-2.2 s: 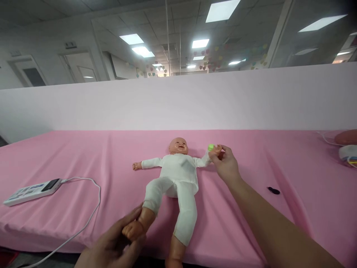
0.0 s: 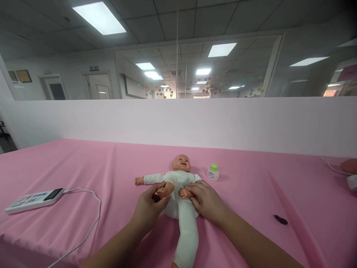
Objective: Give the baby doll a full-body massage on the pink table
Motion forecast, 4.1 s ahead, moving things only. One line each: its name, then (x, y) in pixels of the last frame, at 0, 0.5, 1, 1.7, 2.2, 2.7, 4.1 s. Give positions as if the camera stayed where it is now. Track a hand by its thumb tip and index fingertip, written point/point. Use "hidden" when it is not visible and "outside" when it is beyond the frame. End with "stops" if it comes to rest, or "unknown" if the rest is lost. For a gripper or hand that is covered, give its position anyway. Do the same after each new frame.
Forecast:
right hand: (193, 197)/(184, 192) (218, 178)/(229, 169) (216, 176)/(227, 165) (192, 192)/(184, 190) (223, 178)/(226, 177) (213, 174)/(218, 166) (223, 179)/(227, 176)

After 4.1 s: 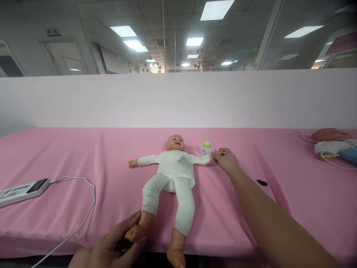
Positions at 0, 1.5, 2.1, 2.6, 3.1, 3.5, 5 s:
left hand: (145, 237)/(146, 214) (139, 249)/(142, 229) (135, 162)/(131, 158) (139, 169)/(133, 165) (142, 153)/(137, 154) (170, 158)/(171, 158) (164, 155)/(166, 147)
right hand: (214, 155)/(217, 152) (215, 159)/(220, 154) (199, 235)/(197, 210) (184, 247)/(187, 225) (190, 251)/(194, 224) (182, 196)/(181, 179) (189, 223)/(189, 200)

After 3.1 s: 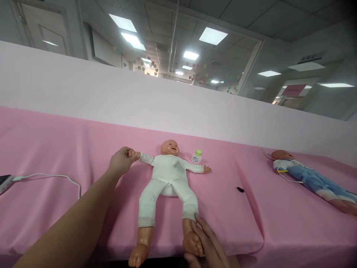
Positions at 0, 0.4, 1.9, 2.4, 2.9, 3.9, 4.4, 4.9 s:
left hand: (140, 155)/(133, 155) (168, 162)/(169, 162) (162, 159)/(164, 151) (166, 166)/(172, 161) (147, 149)/(146, 154) (167, 169)/(172, 163) (151, 150)/(150, 153) (149, 150)/(148, 153)
right hand: (189, 251)/(196, 224) (184, 199)/(184, 183) (191, 224)/(192, 203) (177, 189)/(180, 173) (199, 252)/(199, 229) (185, 194)/(187, 175) (194, 232)/(198, 208) (192, 258)/(193, 232)

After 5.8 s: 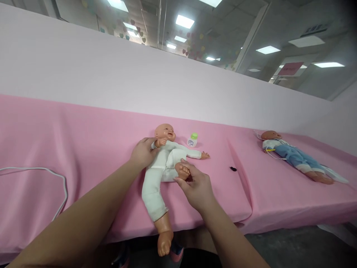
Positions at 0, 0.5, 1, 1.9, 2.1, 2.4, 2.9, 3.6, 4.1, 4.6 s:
left hand: (157, 148)/(157, 141) (131, 134)/(133, 139) (157, 143)/(156, 139) unknown
right hand: (178, 179)/(179, 164) (189, 235)/(188, 213) (189, 192)/(191, 173) (192, 229)/(195, 210) (188, 235)/(189, 217) (190, 225)/(193, 205) (176, 171)/(179, 160) (190, 229)/(192, 209) (189, 217)/(192, 197) (175, 165)/(179, 155)

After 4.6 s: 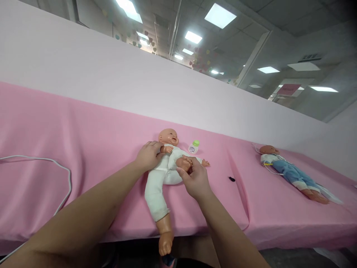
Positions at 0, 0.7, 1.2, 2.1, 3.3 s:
left hand: (162, 152)/(164, 147) (148, 139)/(146, 140) (144, 136)/(142, 142) (161, 151)/(160, 146) (134, 140)/(117, 131)
right hand: (178, 168)/(182, 158) (188, 212)/(192, 194) (188, 226)/(191, 207) (177, 166)/(182, 159) (190, 234)/(185, 215)

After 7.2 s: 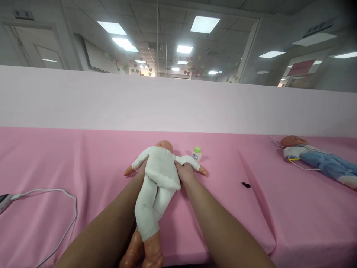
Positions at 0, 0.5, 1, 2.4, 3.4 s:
baby doll in white outfit: (161, 173) (165, 173) (170, 173) (161, 173) (167, 174)

